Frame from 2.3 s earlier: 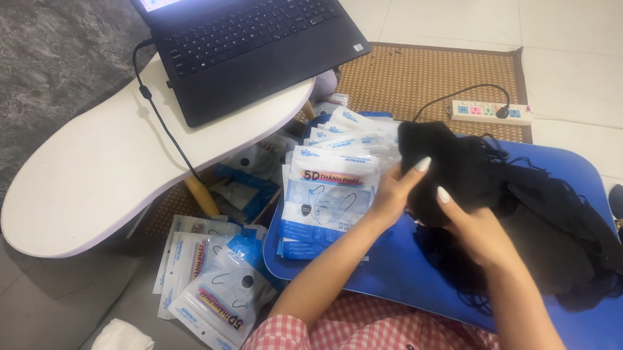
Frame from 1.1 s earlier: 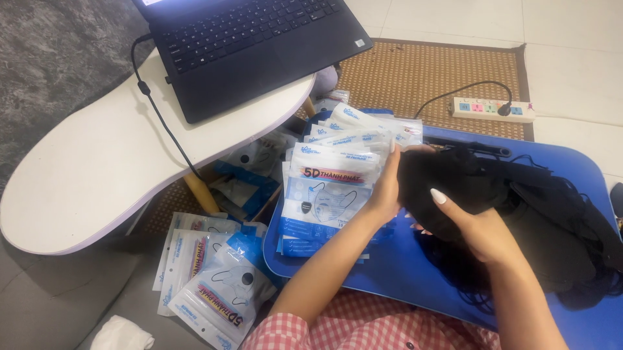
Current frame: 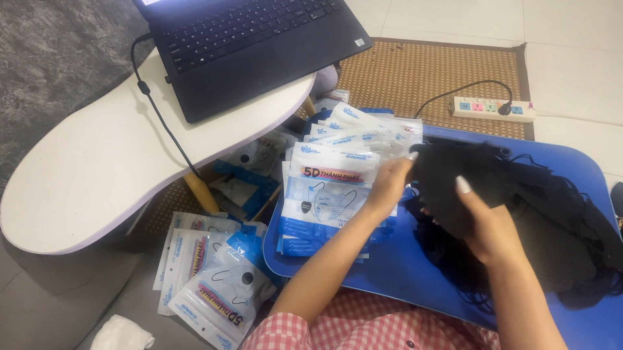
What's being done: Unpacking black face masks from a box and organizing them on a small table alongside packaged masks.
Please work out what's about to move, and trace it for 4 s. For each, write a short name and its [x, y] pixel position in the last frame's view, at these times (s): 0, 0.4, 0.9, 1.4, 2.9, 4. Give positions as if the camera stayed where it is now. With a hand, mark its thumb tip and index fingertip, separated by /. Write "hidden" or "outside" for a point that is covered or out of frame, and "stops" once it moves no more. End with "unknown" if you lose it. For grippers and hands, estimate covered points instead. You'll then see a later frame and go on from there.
stack of black face masks: [453, 185] [446, 187] [450, 181] [417, 158] [424, 166] [426, 168]
left hand: [409, 158]/[416, 178] [420, 163]/[440, 137] [437, 172]/[435, 180] [398, 153]/[406, 152] [405, 156]/[412, 153] [407, 157]/[414, 155]
right hand: [462, 186]/[447, 184] [448, 194]/[454, 185] [417, 201]/[427, 214] [464, 216]/[501, 187] [509, 254]/[525, 213] [526, 255]/[536, 216]

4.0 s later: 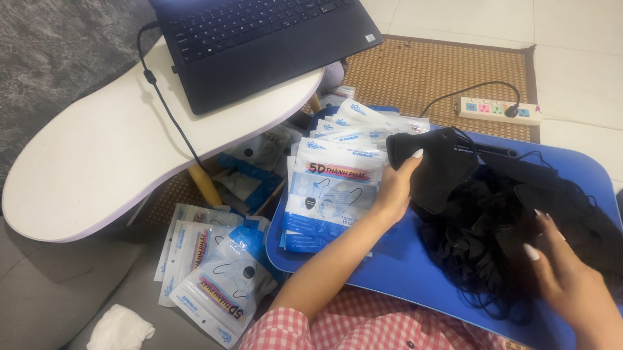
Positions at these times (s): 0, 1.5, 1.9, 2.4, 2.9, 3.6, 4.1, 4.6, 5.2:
stack of black face masks: [435, 167] [447, 170] stops
left hand: [417, 155]/[423, 153] [453, 169]/[451, 180] [457, 186]/[458, 181] [430, 167]/[437, 173] stops
right hand: [532, 259]/[544, 219] [452, 175]/[463, 141] [473, 178]/[473, 142] [507, 234]/[536, 209] [518, 236]/[539, 216] [505, 277]/[535, 230] [520, 265]/[552, 248] [514, 271]/[517, 236] [520, 275]/[516, 245]

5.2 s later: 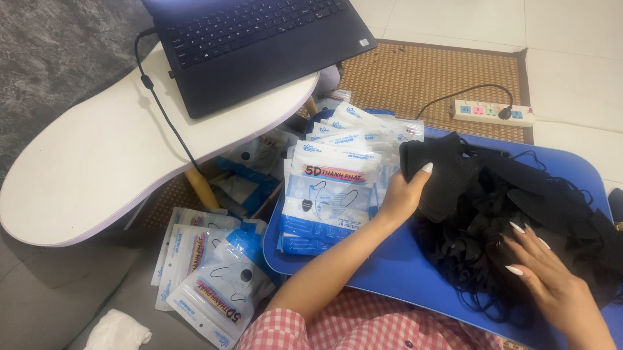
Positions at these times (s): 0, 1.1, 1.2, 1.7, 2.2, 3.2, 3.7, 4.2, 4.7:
left hand: [426, 170]/[432, 176] [427, 170]/[430, 179] [427, 170]/[430, 178] [427, 170]/[431, 177] [427, 170]/[431, 178] [427, 169]/[431, 177] [426, 170]/[431, 178] [429, 169]/[434, 179] [442, 168]/[444, 169]
right hand: [516, 274]/[511, 244] [519, 286]/[516, 248] [516, 288]/[516, 247] [517, 285]/[516, 247] [523, 282]/[524, 249] [520, 290]/[518, 251] [551, 275]/[551, 244] [614, 225]/[586, 203] [448, 176]/[456, 148]

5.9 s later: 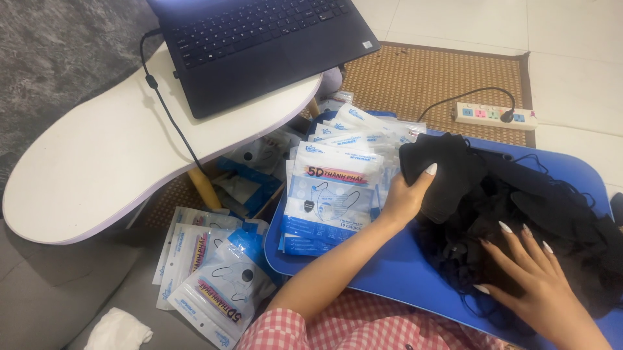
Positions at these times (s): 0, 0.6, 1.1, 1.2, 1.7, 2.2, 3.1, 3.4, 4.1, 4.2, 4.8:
stack of black face masks: [443, 175] [443, 175] [446, 176] [447, 180] [444, 179] [437, 171] [437, 172] [437, 172] [470, 152] [476, 169] [473, 186]
left hand: [431, 171]/[435, 176] [431, 171]/[435, 178] [442, 173]/[437, 173] [445, 178]/[438, 174] [453, 175]/[451, 178] [424, 168]/[430, 165] [425, 169]/[432, 168] [426, 169]/[432, 166] [444, 143]/[458, 137] [458, 156]/[467, 155] [448, 160]/[465, 152]
right hand: [483, 297]/[488, 244] [519, 278]/[517, 237] [531, 200]/[506, 165] [565, 176]/[558, 152] [466, 157]/[454, 131] [504, 235]/[519, 210] [554, 235]/[584, 220] [554, 232]/[577, 213] [508, 183]/[487, 198] [505, 187]/[473, 201] [467, 206]/[443, 197]

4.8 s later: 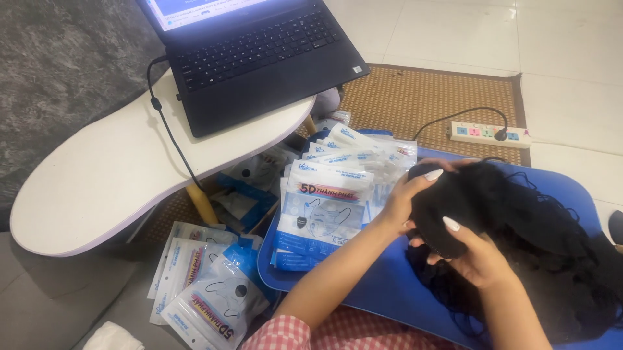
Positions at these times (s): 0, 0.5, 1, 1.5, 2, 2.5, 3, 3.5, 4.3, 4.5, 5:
stack of black face masks: [456, 204] [455, 204] [461, 202] [469, 198] [486, 198] [489, 198] [493, 200] [492, 201] [491, 204] [492, 203] [468, 205]
white and blue 5D mask pouch: [324, 213] [324, 213] [324, 213] [324, 213] [324, 213] [324, 213] [324, 213] [329, 217] [331, 215] [332, 207] [369, 150]
left hand: [428, 179]/[444, 171] [436, 183]/[441, 170] [440, 191]/[439, 191] [404, 190]/[400, 162] [325, 193]/[324, 177] [324, 198]/[325, 174] [327, 198]/[325, 177] [327, 198]/[327, 175] [325, 194]/[330, 179] [322, 188]/[326, 174] [359, 185]/[338, 166]
right hand: [451, 223]/[429, 214] [444, 219]/[428, 223] [469, 208]/[472, 204] [456, 223]/[455, 211] [478, 219]/[477, 209] [484, 220]/[484, 208] [488, 222]/[488, 210] [487, 223]/[487, 213] [486, 225]/[487, 212] [489, 224]/[489, 212] [462, 229]/[450, 219]

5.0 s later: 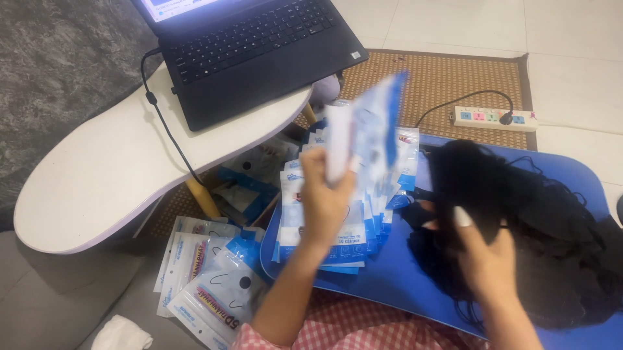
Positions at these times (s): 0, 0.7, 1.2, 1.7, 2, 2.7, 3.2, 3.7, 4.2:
stack of black face masks: [467, 190] [475, 200] [480, 205] [479, 200] [477, 205] [477, 191] [457, 205] [464, 194] hidden
white and blue 5D mask pouch: [365, 136] [427, 180] [452, 176] [447, 171] [452, 166] [435, 162] [431, 149] [448, 166] [460, 172]
left hand: [354, 173]/[331, 153] [434, 221]/[438, 186] [433, 219]/[439, 184] [433, 226]/[429, 184] [432, 230]/[432, 183] [400, 185]/[404, 156] [412, 191]/[413, 156] [452, 216]/[471, 194] [454, 250]/[465, 197]
right hand: [461, 215]/[450, 205] [456, 217]/[447, 208] [457, 212]/[449, 202] [454, 212]/[450, 199] [447, 213]/[449, 202] [456, 216]/[482, 190] [458, 238]/[462, 218] [463, 231]/[462, 231] [480, 219]/[476, 214]

